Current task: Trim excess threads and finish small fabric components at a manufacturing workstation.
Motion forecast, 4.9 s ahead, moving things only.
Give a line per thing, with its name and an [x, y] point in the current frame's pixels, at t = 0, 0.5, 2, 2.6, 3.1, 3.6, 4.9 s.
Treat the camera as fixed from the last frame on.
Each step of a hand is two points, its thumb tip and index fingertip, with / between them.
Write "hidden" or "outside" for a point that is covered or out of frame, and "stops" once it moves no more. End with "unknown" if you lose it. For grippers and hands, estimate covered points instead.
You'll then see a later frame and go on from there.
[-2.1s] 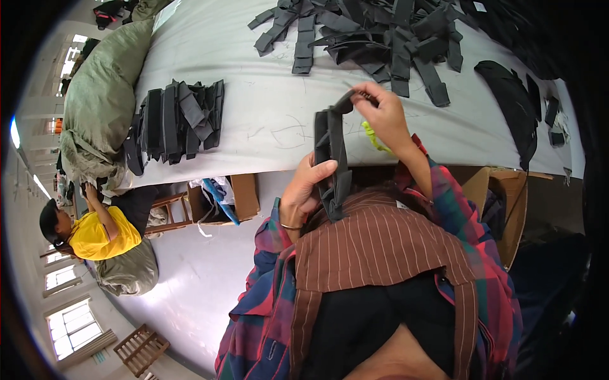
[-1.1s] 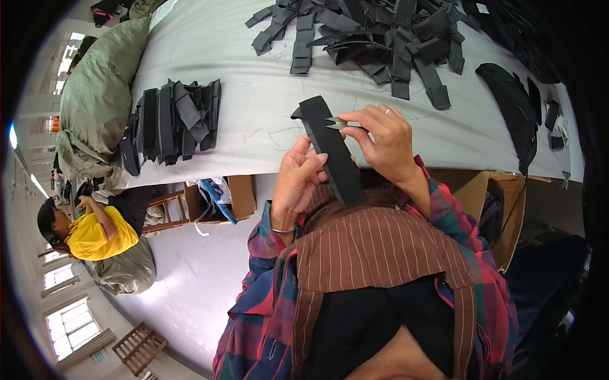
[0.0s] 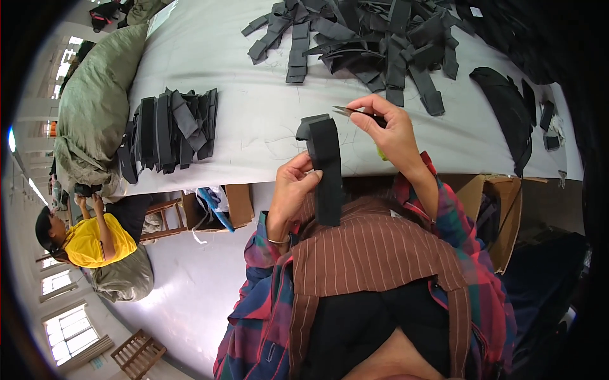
dark gray fabric strap: [326, 167] [313, 158] [291, 121] [305, 124] [330, 146] [331, 143] [320, 150]
black thread snips with neon yellow ribbon: [362, 115] [349, 137] [322, 156] [336, 146] [362, 109] [365, 104] [347, 142]
left hand: [321, 173]/[326, 150] [298, 146]/[317, 125] [298, 130]/[308, 114] [320, 141]/[329, 136] [331, 165]/[332, 158] [333, 161]/[330, 156] [319, 150]/[320, 141]
right hand: [351, 118]/[351, 112] [335, 142]/[335, 135] [323, 158]/[320, 148] [328, 154]/[321, 132] [349, 118]/[345, 118] [352, 112]/[347, 112] [344, 148]/[345, 138]

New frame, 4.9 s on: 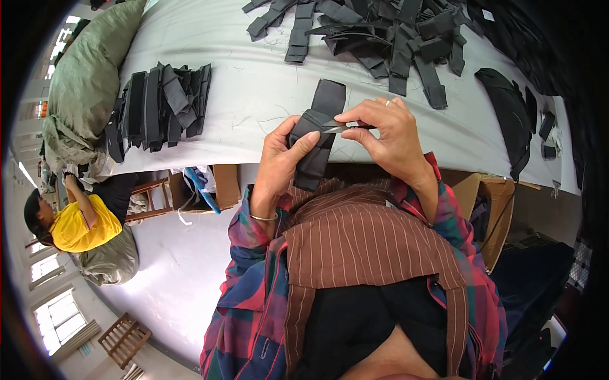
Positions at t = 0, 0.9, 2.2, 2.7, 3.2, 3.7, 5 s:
dark gray fabric strap: [318, 133] [325, 113] [307, 117] [301, 114] [327, 134] [324, 164] [329, 155]
black thread snips with neon yellow ribbon: [348, 127] [338, 140] [357, 132] [342, 141] [370, 121] [360, 101] [357, 103]
left hand: [317, 133]/[318, 124] [315, 137]/[313, 119] [315, 122]/[308, 108] [316, 122]/[309, 109] [306, 122]/[305, 137] [316, 121]/[332, 110] [310, 109]/[316, 96]
right hand: [344, 132]/[346, 123] [339, 158]/[332, 132] [348, 139]/[350, 125] [338, 147]/[338, 135] [349, 126]/[351, 117] [351, 109]/[348, 92] [347, 114]/[348, 90]

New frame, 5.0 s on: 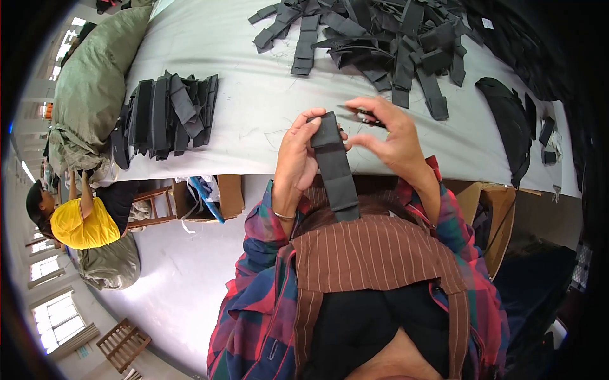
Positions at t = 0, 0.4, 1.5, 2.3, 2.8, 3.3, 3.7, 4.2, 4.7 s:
black thread snips with neon yellow ribbon: [363, 116] [343, 104] [363, 131] [368, 125] [339, 150] [335, 158] [336, 154] [336, 159] [353, 132]
left hand: [317, 121]/[323, 108] [311, 117]/[331, 119] [304, 121]/[317, 125] [305, 121]/[313, 123] [317, 121]/[323, 120] [312, 126]/[313, 128] [311, 127]/[307, 137] [309, 128]/[306, 140] [307, 133]/[311, 139]
right hand: [353, 126]/[354, 104] [336, 109]/[340, 103] [355, 133]/[358, 130] [370, 130]/[365, 124] [336, 154]/[341, 147] [329, 162]/[334, 154] [329, 160]/[336, 154] [329, 163]/[328, 152] [349, 132]/[339, 120]

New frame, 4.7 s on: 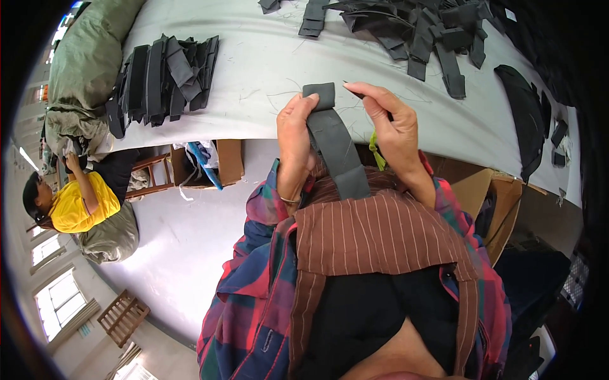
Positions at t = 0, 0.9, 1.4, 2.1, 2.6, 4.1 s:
dark gray fabric strap: [335, 142] [332, 139] [329, 143] [333, 141] [347, 130] [349, 144]
black thread snips with neon yellow ribbon: [365, 98] [341, 116] [342, 136] [358, 92] [378, 73] [372, 125]
left hand: [314, 97]/[317, 103] [304, 89]/[316, 93] [297, 90]/[311, 94] [304, 88]/[320, 93] [322, 93]/[336, 88] [333, 105]/[336, 104]
right hand: [361, 98]/[351, 84] [340, 130]/[323, 119] [341, 140]/[333, 129] [339, 101]/[345, 84] [361, 77]/[359, 78] [367, 134]/[364, 118]

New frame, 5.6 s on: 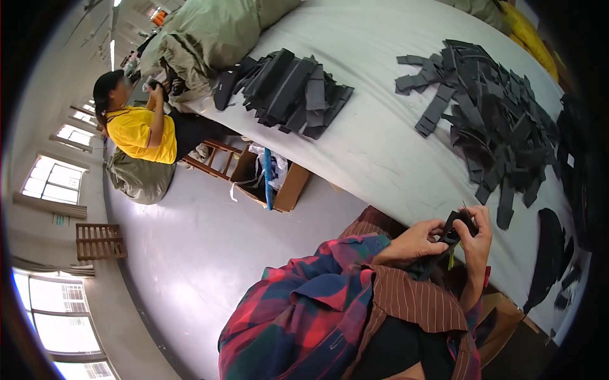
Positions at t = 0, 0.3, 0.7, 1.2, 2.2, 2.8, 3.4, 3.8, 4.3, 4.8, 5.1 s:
dark gray fabric strap: [445, 239] [437, 242] [395, 227] [394, 244] [398, 251] [400, 246] [395, 244] [398, 247] [404, 238] [415, 218] [396, 184]
black thread snips with neon yellow ribbon: [470, 218] [476, 220] [432, 228] [433, 230] [427, 243] [433, 243] [419, 236] [426, 239] [432, 223] [463, 220] [458, 238]
left hand: [447, 247]/[452, 230] [447, 238]/[453, 228] [399, 193]/[417, 203] [399, 216]/[413, 232] [403, 223]/[419, 240] [402, 226]/[416, 238] [395, 220]/[411, 234] [406, 229]/[416, 233] [394, 247]/[403, 224] [411, 212]/[421, 202] [390, 194]/[394, 176]
right hand: [457, 222]/[463, 211] [469, 216]/[472, 209] [430, 232]/[435, 221] [427, 232]/[435, 225] [421, 243]/[428, 236] [426, 241]/[432, 236] [415, 237]/[418, 231] [421, 237]/[426, 233] [421, 238]/[429, 208] [442, 224]/[437, 215] [440, 231]/[438, 224]

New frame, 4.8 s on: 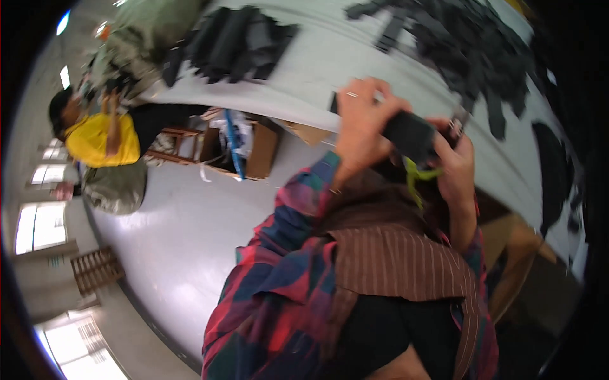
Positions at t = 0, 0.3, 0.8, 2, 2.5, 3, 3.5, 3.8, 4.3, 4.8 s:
dark gray fabric strap: [400, 131] [369, 104] [392, 128] [405, 118] [408, 121] [406, 128] [394, 140] [394, 143] [394, 145] [395, 149]
black thread snips with neon yellow ribbon: [458, 123] [457, 147] [419, 145] [426, 146] [431, 144] [419, 158] [433, 136] [431, 128] [430, 129] [434, 134]
left hand: [393, 126]/[402, 108] [364, 117]/[364, 95] [383, 129]/[392, 107] [391, 137]/[397, 117] [400, 138]/[391, 112] [397, 126]/[395, 103] [395, 130]/[388, 105] [397, 132]/[391, 106] [396, 134]/[391, 108] [399, 141]/[395, 111]
right hand: [434, 132]/[424, 124] [433, 141]/[429, 133] [407, 147]/[406, 127] [416, 146]/[417, 134] [422, 136]/[419, 132] [410, 157]/[410, 156] [425, 140]/[429, 127] [428, 133]/[431, 119] [426, 135]/[431, 123] [429, 135]/[432, 128]

